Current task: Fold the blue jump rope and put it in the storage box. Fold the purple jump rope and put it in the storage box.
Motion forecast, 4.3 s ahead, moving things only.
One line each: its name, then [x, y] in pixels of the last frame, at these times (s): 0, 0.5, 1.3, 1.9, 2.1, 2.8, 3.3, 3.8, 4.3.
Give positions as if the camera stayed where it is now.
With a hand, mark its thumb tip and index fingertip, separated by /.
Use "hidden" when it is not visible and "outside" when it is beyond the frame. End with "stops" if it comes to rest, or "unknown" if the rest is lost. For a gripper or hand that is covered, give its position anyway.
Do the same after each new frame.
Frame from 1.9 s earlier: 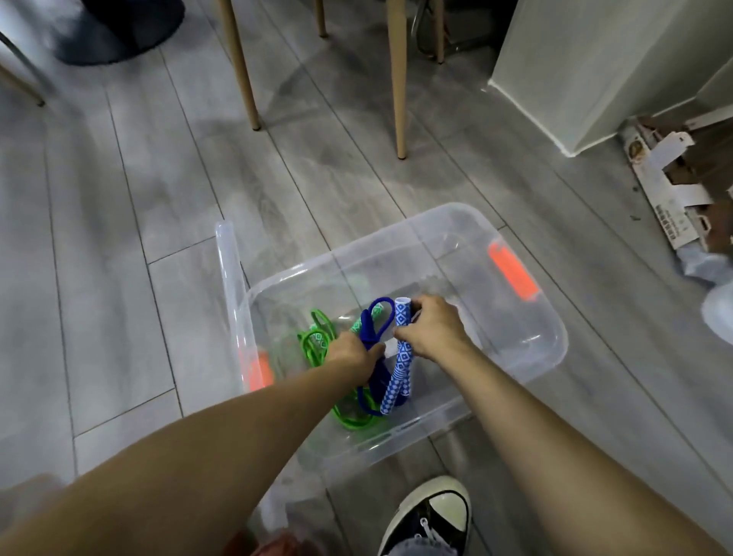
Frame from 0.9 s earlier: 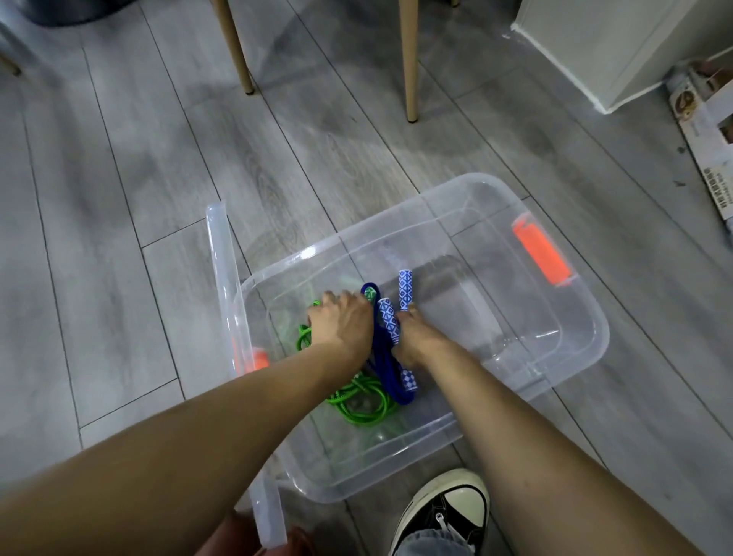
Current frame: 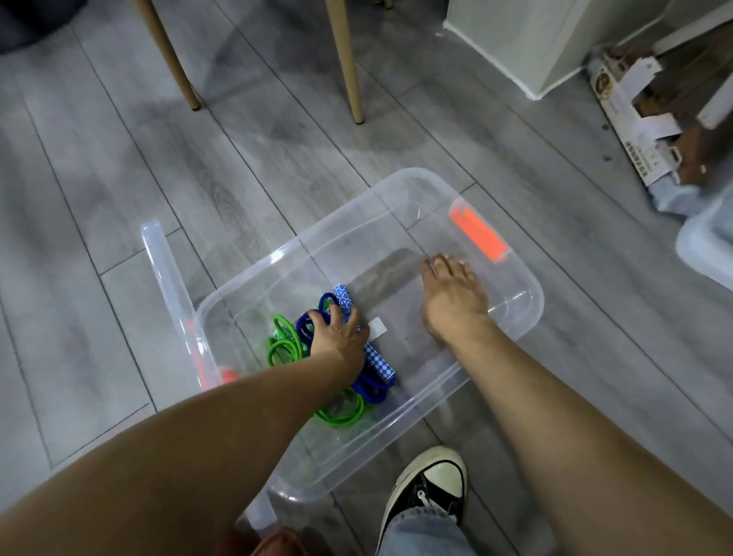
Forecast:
blue jump rope with patterned handles: [360, 353] [391, 383] stops
left hand: [356, 348]/[363, 318] [385, 323]/[395, 286] unknown
right hand: [434, 299]/[428, 249] [459, 294]/[459, 245] unknown

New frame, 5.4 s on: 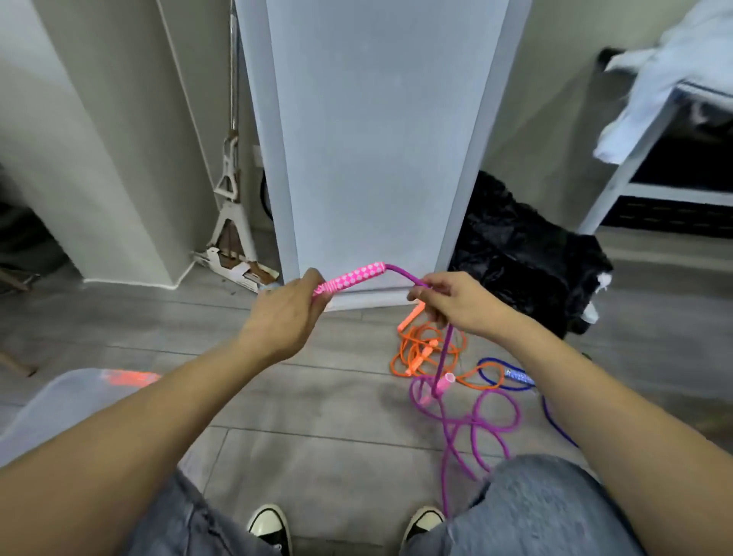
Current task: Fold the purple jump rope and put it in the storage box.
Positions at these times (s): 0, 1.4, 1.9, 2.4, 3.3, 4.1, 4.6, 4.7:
purple jump rope with pink handles: [444, 361] [317, 291] [294, 225] [246, 251] [207, 255] [243, 213] [243, 189] [267, 203]
left hand: [323, 284]/[311, 289] [313, 277]/[326, 281] [233, 235]/[252, 237] [318, 259]/[333, 277] [249, 241]/[259, 244] [268, 239]/[286, 246] [304, 260]/[319, 265] [319, 263]/[335, 271]
right hand: [415, 289]/[413, 300] [343, 289]/[355, 251] [390, 272]/[385, 295] [326, 260]/[332, 276] [362, 268]/[365, 283] [359, 271]/[368, 293] [358, 251]/[360, 274] [337, 262]/[341, 285]

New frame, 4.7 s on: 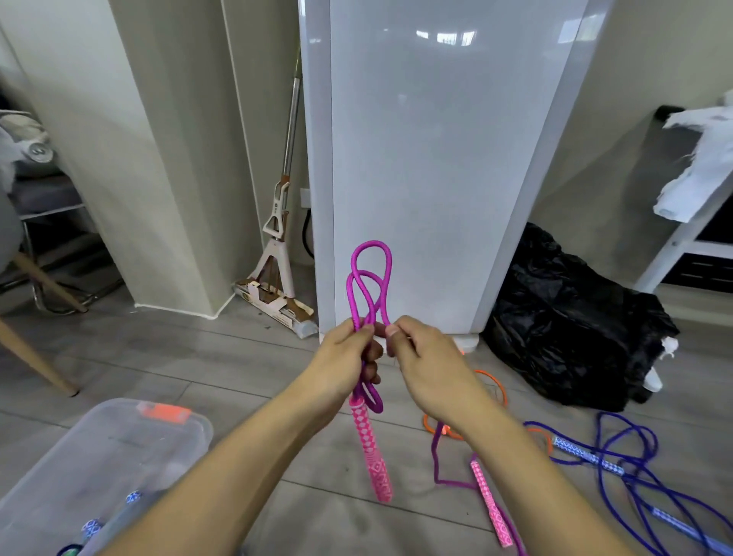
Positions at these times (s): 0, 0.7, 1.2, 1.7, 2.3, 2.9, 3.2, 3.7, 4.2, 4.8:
purple jump rope with pink handles: [369, 327] [331, 329] [332, 319] [384, 341] [276, 306] [367, 329] [330, 312] [279, 310] [378, 328] [245, 293]
left hand: [369, 326]/[384, 335] [316, 291]/[327, 297] [327, 301]/[340, 312] [390, 330]/[393, 352] [281, 284]/[289, 294] [370, 314]/[384, 335] [323, 289]/[338, 304] [287, 282]/[295, 292] [385, 324]/[392, 343] [237, 270]/[257, 288]
right hand: [388, 327]/[392, 352] [375, 355]/[386, 389] [414, 333]/[420, 353] [395, 323]/[396, 347] [461, 328]/[459, 354] [377, 337]/[383, 373] [367, 344]/[380, 380] [420, 346]/[431, 374] [395, 324]/[400, 356] [439, 345]/[453, 372]

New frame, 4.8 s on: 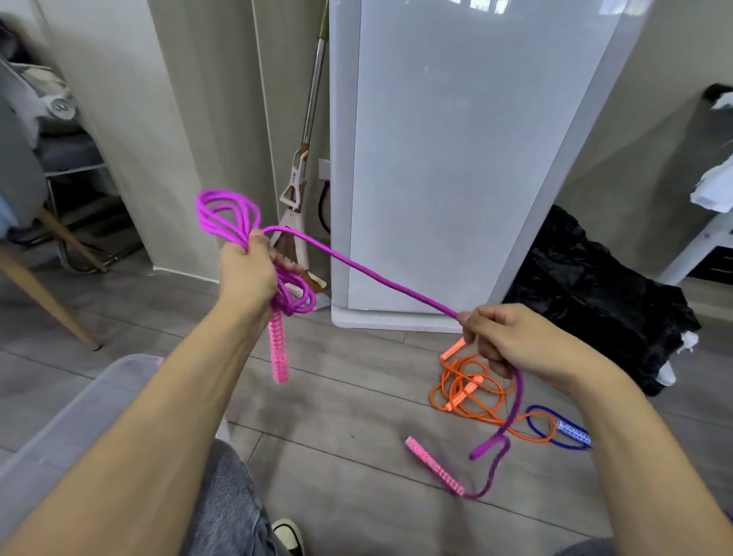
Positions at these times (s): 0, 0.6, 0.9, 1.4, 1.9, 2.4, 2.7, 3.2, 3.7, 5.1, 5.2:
purple jump rope with pink handles: [267, 254] [379, 305] [375, 311] [274, 268] [326, 266] [388, 298] [334, 268] [359, 296] [375, 311] [392, 380] [412, 390]
left hand: [259, 232]/[278, 251] [388, 279]/[397, 298] [392, 279]/[397, 303] [263, 235]/[273, 246] [344, 252]/[349, 270] [407, 295]/[411, 315] [334, 252]/[340, 270] [370, 278]/[381, 289] [392, 290]/[395, 310] [379, 386]/[372, 391] [394, 401]/[388, 405]
right hand: [457, 318]/[470, 345] [397, 298]/[404, 324] [388, 304]/[394, 331] [422, 342]/[444, 370] [429, 312]/[428, 334] [416, 293]/[418, 312] [442, 316]/[449, 344] [429, 295]/[431, 330] [391, 327]/[405, 361] [460, 299]/[466, 293] [456, 306]/[462, 297]

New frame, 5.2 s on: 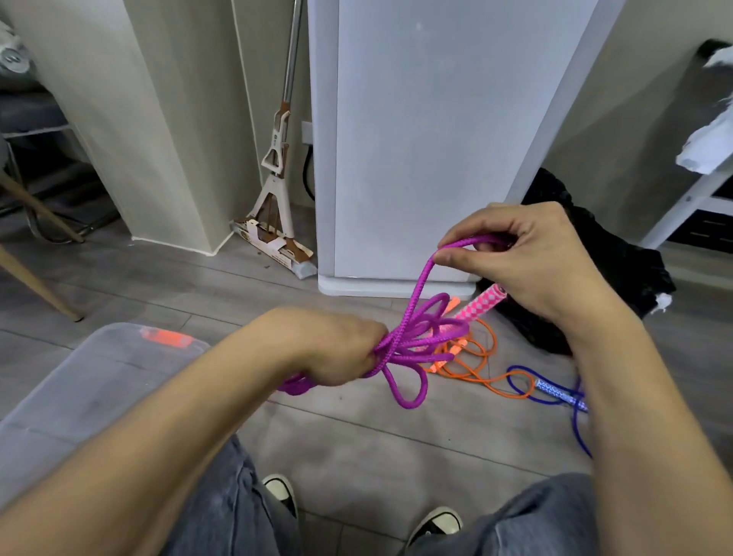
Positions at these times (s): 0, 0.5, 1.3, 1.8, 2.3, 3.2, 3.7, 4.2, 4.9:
purple jump rope with pink handles: [392, 344] [357, 259] [330, 237] [392, 328] [346, 234] [359, 255] [355, 227] [360, 225] [367, 229]
left hand: [375, 356]/[369, 359] [356, 263]/[336, 280] [316, 224]/[319, 227] [384, 314]/[389, 310] [336, 231]/[334, 228] [354, 260]/[366, 266] [354, 237]/[371, 236] [359, 246]/[364, 225] [364, 250]/[372, 225]
right hand: [435, 260]/[442, 251] [389, 286]/[382, 294] [357, 290]/[360, 308] [431, 249]/[436, 261] [369, 277]/[350, 297] [396, 253]/[384, 262] [404, 242]/[406, 223] [416, 225]/[418, 218] [411, 223]/[415, 232]

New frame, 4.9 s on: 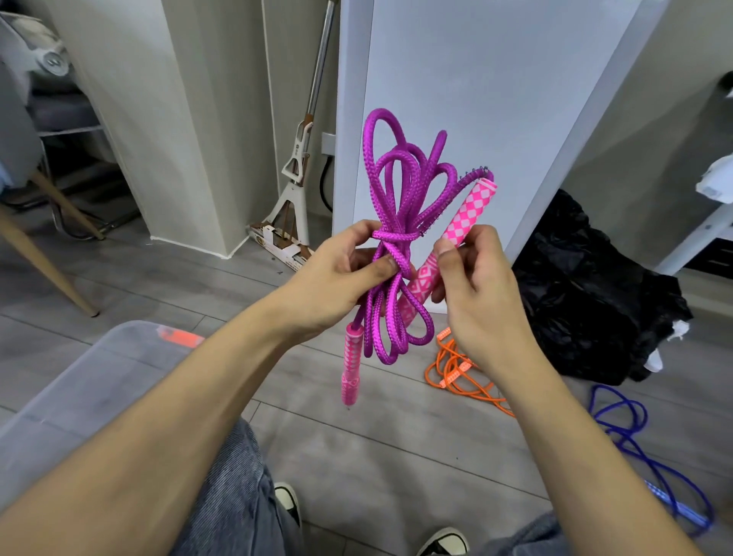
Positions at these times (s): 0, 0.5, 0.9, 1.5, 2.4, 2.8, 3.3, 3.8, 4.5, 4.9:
purple jump rope with pink handles: [397, 243] [398, 242] [375, 229] [381, 232] [325, 232] [302, 222] [293, 239] [412, 298] [359, 301] [355, 291]
left hand: [393, 264]/[402, 240] [394, 261]/[400, 238] [380, 242]/[381, 231] [382, 247]/[383, 234] [336, 235]/[333, 223] [319, 221]/[320, 216] [307, 223]/[304, 223] [358, 273]/[348, 241] [397, 279]/[393, 280] [378, 292]/[377, 284]
right hand: [443, 240]/[445, 248] [445, 246]/[437, 262] [419, 261]/[419, 273] [418, 262]/[414, 278] [366, 324]/[373, 290] [363, 348]/[347, 316] [363, 298]/[356, 309] [423, 282]/[415, 290] [427, 277]/[438, 295] [443, 293]/[462, 310]

